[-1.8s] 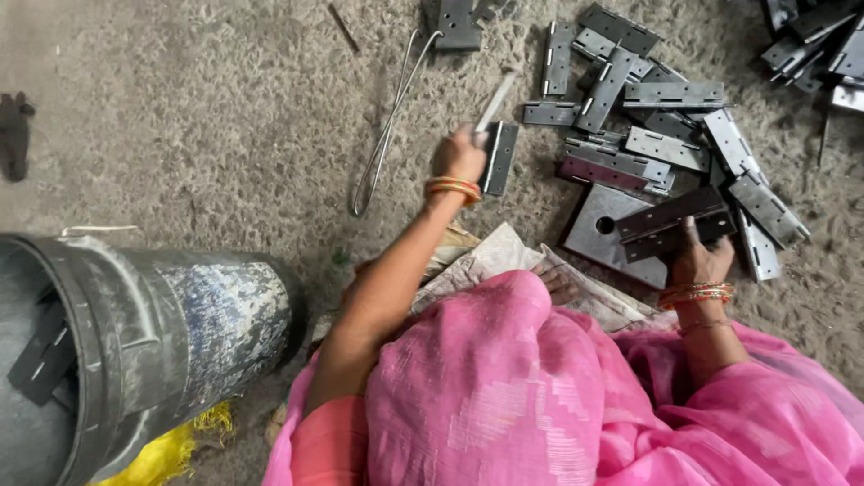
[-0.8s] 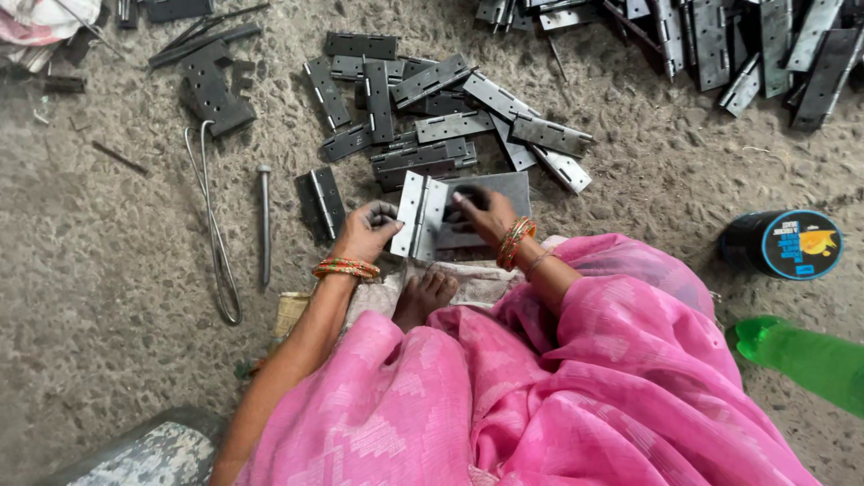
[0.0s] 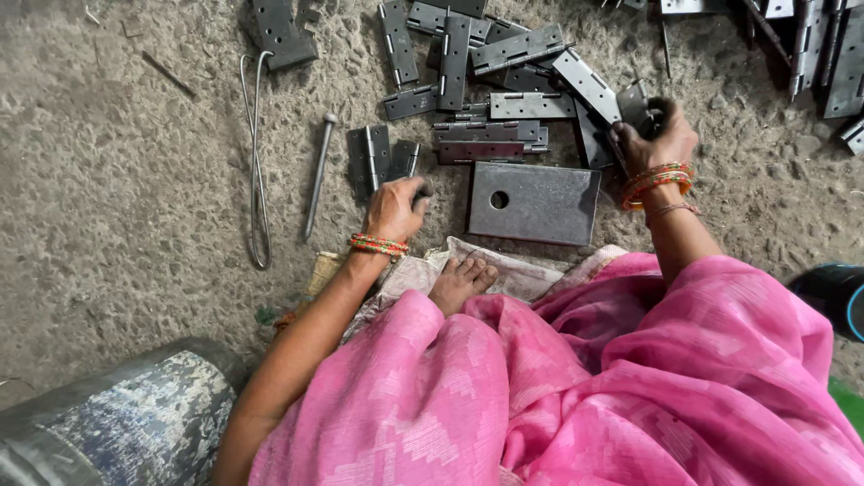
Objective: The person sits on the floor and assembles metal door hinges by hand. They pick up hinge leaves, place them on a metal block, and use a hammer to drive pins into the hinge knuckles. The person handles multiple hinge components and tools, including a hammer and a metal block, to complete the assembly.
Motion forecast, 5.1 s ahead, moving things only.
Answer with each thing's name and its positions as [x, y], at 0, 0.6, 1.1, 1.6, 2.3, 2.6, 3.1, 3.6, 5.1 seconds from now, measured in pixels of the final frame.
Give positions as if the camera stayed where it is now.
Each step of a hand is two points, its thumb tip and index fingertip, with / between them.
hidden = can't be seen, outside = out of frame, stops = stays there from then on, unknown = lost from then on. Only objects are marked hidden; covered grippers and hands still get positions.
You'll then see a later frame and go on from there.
long steel bolt used as a hammer: [320, 177] [320, 177] [320, 177] [320, 177] [320, 177] [320, 149] [324, 156] [339, 89] [520, 141]
steel door hinge: [635, 111] [545, 217] [543, 144] [540, 170] [518, 179] [556, 147] [570, 153] [560, 157] [552, 156]
left hand: [426, 199]/[427, 187] [500, 220]/[509, 211] [511, 181]/[502, 160] [516, 209]/[501, 187] [498, 187]/[504, 178] [354, 160]/[341, 153] [325, 199]/[307, 188] [344, 122]/[341, 134] [496, 156]/[493, 155]
right hand: [618, 125]/[645, 104] [550, 180]/[558, 147] [626, 119]/[630, 101] [534, 162]/[536, 166] [538, 180]/[532, 169] [569, 147]/[568, 140] [577, 160]/[574, 154] [556, 159]/[554, 135] [554, 156]/[553, 140]

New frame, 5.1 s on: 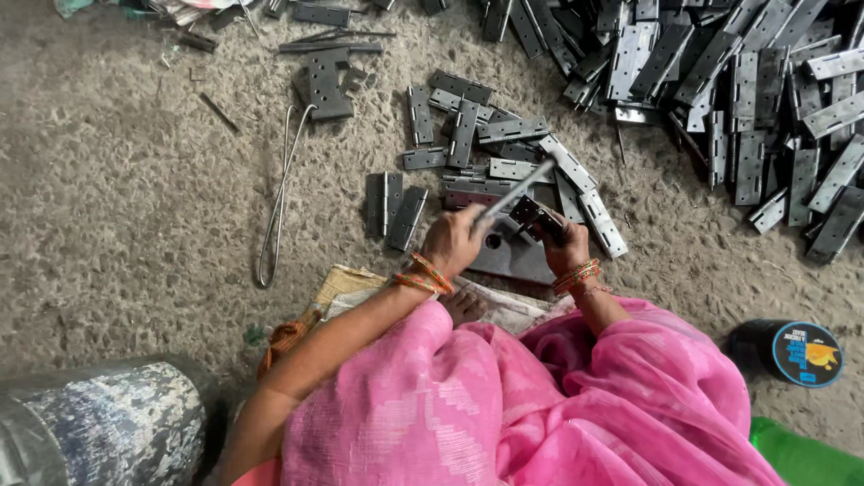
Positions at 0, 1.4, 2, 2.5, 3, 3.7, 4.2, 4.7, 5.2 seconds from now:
long steel bolt used as a hammer: [517, 193] [332, 198] stops
steel door hinge: [536, 219] [514, 227] [483, 235] [401, 201] [395, 207] stops
steel door hinge: [603, 223] [603, 223] [603, 223] [589, 214] [595, 229] [519, 230] [521, 251] [529, 239] [513, 241]
left hand: [492, 212]/[488, 213] [384, 191]/[383, 191] [471, 245]/[463, 236] [414, 243]/[410, 235] [451, 239]/[447, 232] [517, 270]/[509, 235] [515, 285]/[506, 276] [514, 270]/[508, 264] [499, 264]/[490, 255]
right hand: [535, 225]/[534, 212] [527, 226]/[525, 220] [518, 235]/[517, 220] [581, 234]/[604, 213] [596, 217]/[607, 208] [541, 208]/[544, 200] [604, 196]/[605, 184] [522, 218]/[509, 225] [520, 229]/[515, 230]

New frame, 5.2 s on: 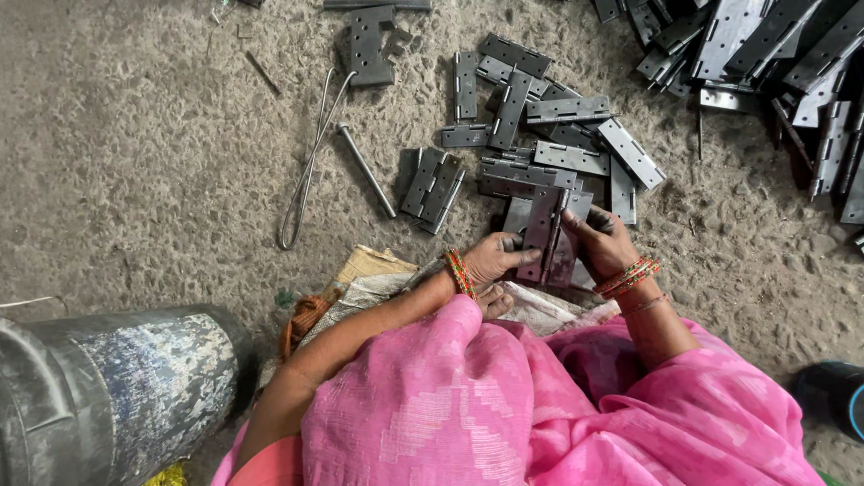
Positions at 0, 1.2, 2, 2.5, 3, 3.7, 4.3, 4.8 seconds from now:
steel door hinge: [553, 235] [435, 172] stops
steel door hinge: [513, 188] [519, 189] [599, 140] [539, 225] [556, 218] [557, 233] [559, 242] [554, 241]
left hand: [538, 254]/[530, 241] [508, 192]/[515, 185] [536, 162]/[549, 142] [496, 238]/[515, 216] [528, 236]/[539, 209] [533, 232]/[532, 224] [521, 258]/[527, 242] [530, 250]/[542, 238]
right hand: [567, 218]/[560, 218] [652, 192]/[656, 177] [683, 191]/[692, 177] [680, 195]/[693, 180] [554, 209]/[556, 209] [571, 231]/[567, 218] [573, 238]/[575, 217] [569, 242]/[570, 208]

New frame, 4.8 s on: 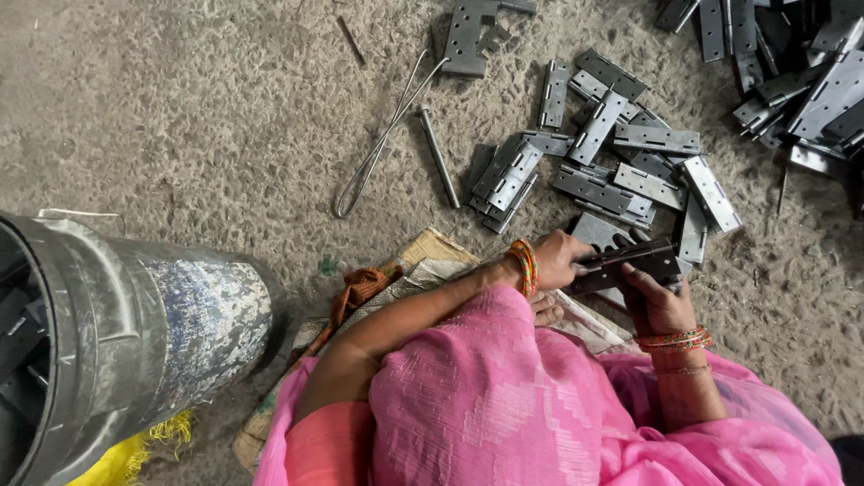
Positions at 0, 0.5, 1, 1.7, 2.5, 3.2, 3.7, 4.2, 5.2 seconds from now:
long steel bolt used as a hammer: [439, 157] [439, 157] [439, 154] [497, 88] [709, 141] [448, 146] [440, 170] stops
steel door hinge: [625, 265] [620, 263] [659, 245] [641, 240] [633, 240] [647, 244] [600, 248] [542, 215] [533, 193]
left hand: [580, 269]/[593, 260] [581, 274]/[593, 263] [456, 166]/[435, 162] [470, 130]/[472, 134] [585, 211]/[596, 174] [453, 156]/[453, 169] [544, 206]/[543, 199] [508, 209]/[511, 198] [535, 212]/[543, 193]
right hand: [628, 269]/[634, 237] [634, 276]/[632, 266] [648, 255]/[655, 243] [612, 239]/[618, 218] [608, 243]/[613, 217] [642, 235]/[646, 231] [597, 246]/[596, 239] [604, 240]/[616, 230] [743, 258]/[753, 242]

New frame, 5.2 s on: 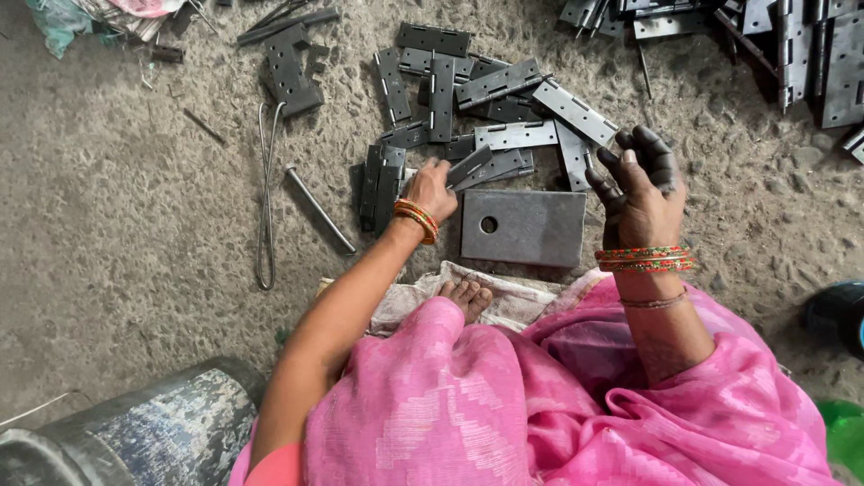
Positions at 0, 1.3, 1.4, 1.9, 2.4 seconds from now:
steel door hinge: [467, 167] [518, 204] [513, 205] [488, 206] [392, 166]
left hand: [447, 190]/[448, 167] [514, 223]/[495, 217] [501, 213]/[493, 215] [478, 203]/[470, 193] [421, 196]/[408, 186]
right hand: [633, 154]/[640, 129] [521, 198]/[521, 191] [523, 203]/[521, 192] [532, 198]/[532, 174] [582, 165]/[605, 136]

